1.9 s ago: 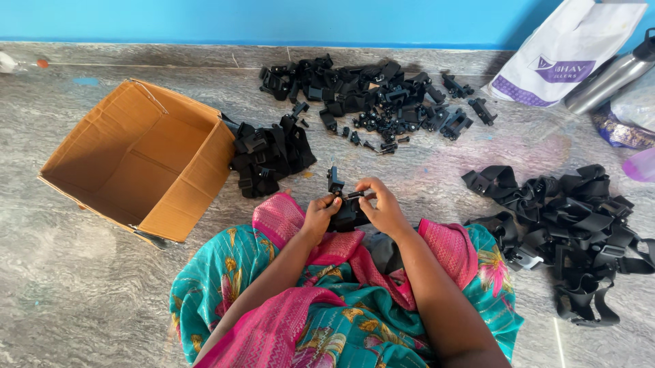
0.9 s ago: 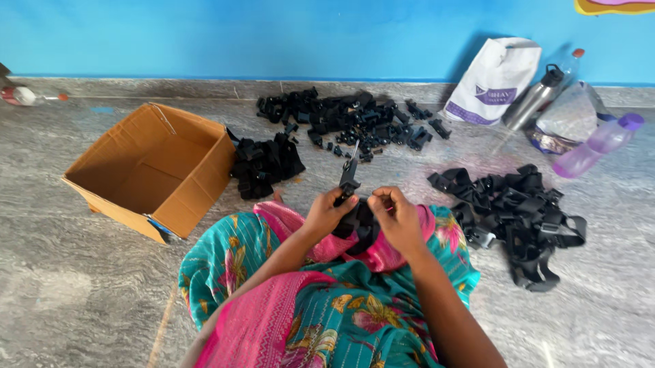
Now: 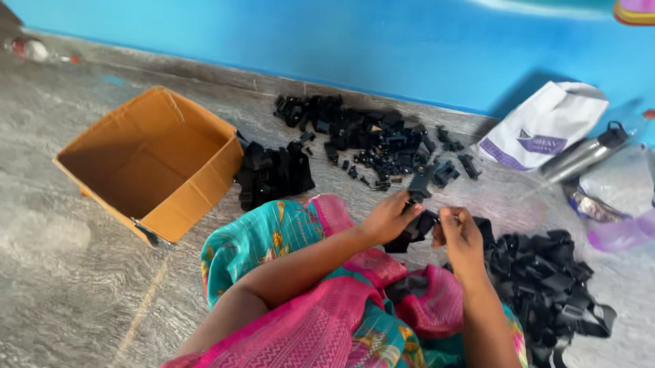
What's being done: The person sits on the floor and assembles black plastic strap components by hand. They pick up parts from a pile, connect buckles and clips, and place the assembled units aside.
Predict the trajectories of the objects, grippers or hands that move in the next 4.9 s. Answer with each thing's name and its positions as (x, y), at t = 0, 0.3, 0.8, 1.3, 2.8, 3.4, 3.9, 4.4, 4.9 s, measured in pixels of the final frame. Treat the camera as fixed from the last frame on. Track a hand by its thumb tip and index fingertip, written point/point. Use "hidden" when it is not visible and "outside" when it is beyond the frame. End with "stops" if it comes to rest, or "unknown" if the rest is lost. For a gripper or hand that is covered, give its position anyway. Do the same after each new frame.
black head strap with mount plate: (409, 231) (391, 245) (386, 236) (388, 246) (392, 242) (394, 234) (378, 203) (300, 175) (288, 177)
black phone clamp with metal rod: (420, 186) (397, 193) (385, 187) (393, 195) (420, 204) (441, 206) (425, 214) (414, 223) (414, 225)
black thumb screw: (434, 217) (409, 213) (405, 210) (411, 203) hidden (424, 200) stops
left hand: (420, 218)/(411, 211) (399, 214)/(395, 211) (388, 202)/(389, 206) (392, 201)/(395, 214) (406, 224)/(406, 217) (401, 221)/(408, 212) (380, 185)/(374, 179) (296, 161)/(291, 160) (268, 171)/(255, 165)
right hand: (444, 224)/(442, 231) (410, 210)/(411, 217) (423, 209)/(419, 208) (421, 210)/(421, 204) (417, 199)/(410, 204) (447, 194)/(438, 197) (418, 211)/(420, 207) (408, 212)/(407, 218) (408, 216)/(409, 221)

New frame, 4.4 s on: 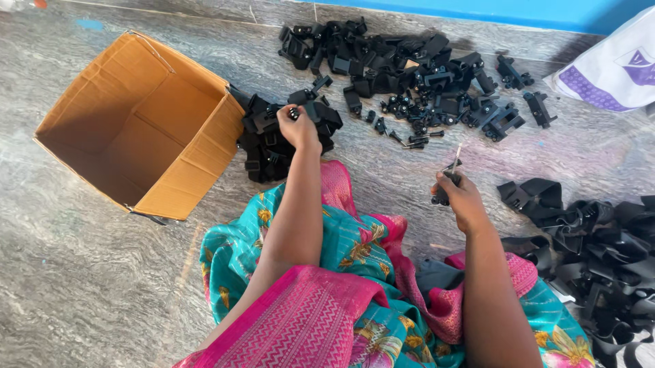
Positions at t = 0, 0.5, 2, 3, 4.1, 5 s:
black phone clamp with metal rod: (446, 186) (446, 187) (442, 164) (403, 150) (408, 161) (402, 171)
left hand: (302, 105)/(296, 105) (267, 121)/(250, 114) (448, 179)/(441, 153) (413, 147)/(406, 142) (413, 154)/(403, 155) (406, 155)/(386, 164)
right hand: (440, 174)/(438, 179) (440, 177)/(440, 181) (457, 160)/(444, 153) (426, 181)/(416, 182) (416, 186)/(432, 182) (420, 184)/(421, 178)

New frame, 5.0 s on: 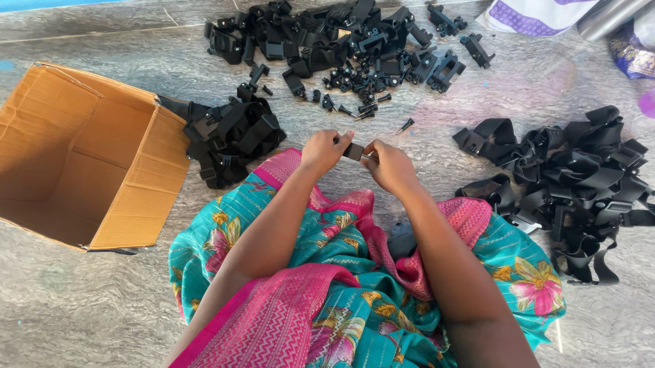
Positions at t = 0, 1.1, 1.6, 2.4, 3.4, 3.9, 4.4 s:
black phone clamp with metal rod: (351, 150) (345, 131) (347, 130) (336, 123) (343, 125) (400, 112) (442, 65)
left hand: (352, 133)/(337, 147) (344, 123)/(348, 133) (349, 123)/(351, 134) (333, 113)/(336, 126) (338, 119)/(344, 128) (388, 162)/(374, 149) (402, 201)/(394, 180)
right hand: (369, 159)/(369, 154) (362, 153)/(368, 147) (359, 162)/(373, 152) (370, 152)/(364, 161) (374, 152)/(376, 160) (410, 137)/(411, 142) (435, 109)/(438, 103)

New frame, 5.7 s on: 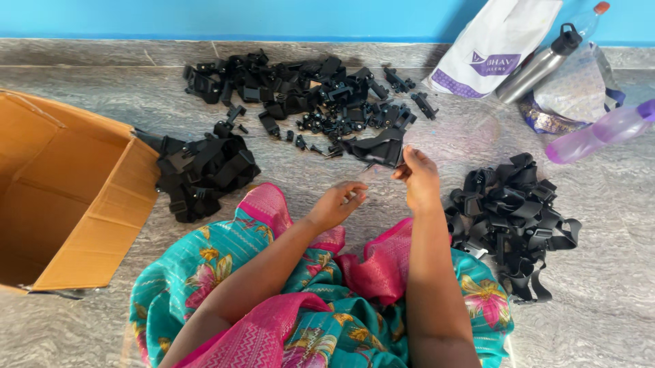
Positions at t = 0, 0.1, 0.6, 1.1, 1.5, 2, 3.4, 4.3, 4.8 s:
black head strap with mount plate: (381, 149) (369, 163) (368, 200) (356, 189) (353, 181) (326, 163) (211, 157) stops
black head strap with phone clamp: hidden hidden hidden hidden hidden (458, 206) (442, 190) (454, 175) (470, 181)
left hand: (365, 197)/(366, 186) (365, 194)/(366, 187) (362, 196)/(358, 201) (354, 188)/(355, 194) (346, 180)/(350, 188) (307, 154)/(313, 161) (314, 170)/(297, 149) (336, 220)/(336, 198) (351, 222)/(353, 202)
right hand: (412, 147)/(403, 155) (401, 157)/(390, 164) (378, 195)/(370, 196) (362, 207)/(361, 197) (364, 198)/(362, 198) (378, 187)/(377, 186) (470, 188)/(473, 181) (442, 165)/(449, 167) (503, 169)/(520, 166)

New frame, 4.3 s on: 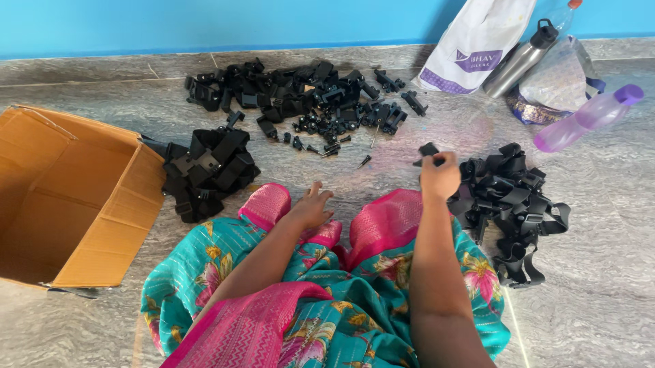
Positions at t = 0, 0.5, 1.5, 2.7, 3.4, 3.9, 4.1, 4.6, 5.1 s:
black head strap with phone clamp: (440, 166) (447, 164) (305, 182) (333, 209) (329, 209) stops
left hand: (331, 215)/(331, 195) (345, 216)/(347, 197) (304, 174)/(314, 181) (324, 184)/(338, 206) (324, 181)/(338, 202) (316, 175)/(333, 197) stops
right hand: (429, 158)/(436, 159) (476, 151)/(491, 148) (329, 215)/(330, 183) (354, 191)/(351, 200) (347, 196)/(351, 198) (343, 200)/(347, 194) (350, 191)/(344, 204) (353, 193)/(351, 198) (352, 193)/(348, 198)

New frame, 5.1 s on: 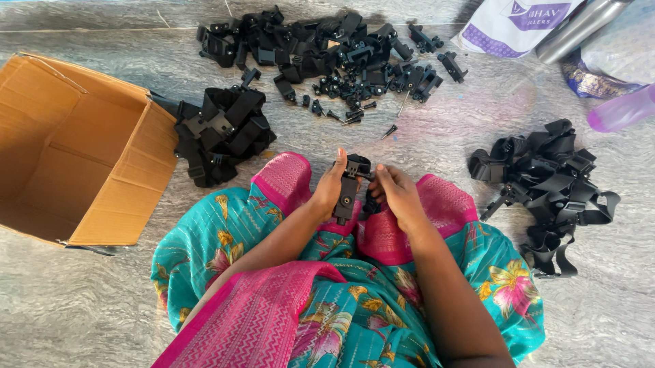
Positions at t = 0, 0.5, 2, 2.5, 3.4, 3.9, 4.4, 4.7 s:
black head strap with phone clamp: (350, 188) (350, 189) (352, 188) (371, 159) (343, 179) stops
black thumb screw: (368, 176) (367, 177) (371, 175) (389, 144) (353, 158) (360, 162) stops
left hand: (339, 150)/(357, 177) (340, 151)/(357, 174) (352, 151)/(361, 175) (371, 120)/(387, 140) (330, 145)/(347, 165) (337, 146)/(351, 169) stops
right hand: (379, 171)/(374, 176) (374, 172)/(371, 179) (372, 181)/(376, 173) (393, 138)/(392, 135) (362, 162)/(364, 155) (370, 164)/(369, 161) (373, 167)/(369, 164) (372, 155)/(365, 165)

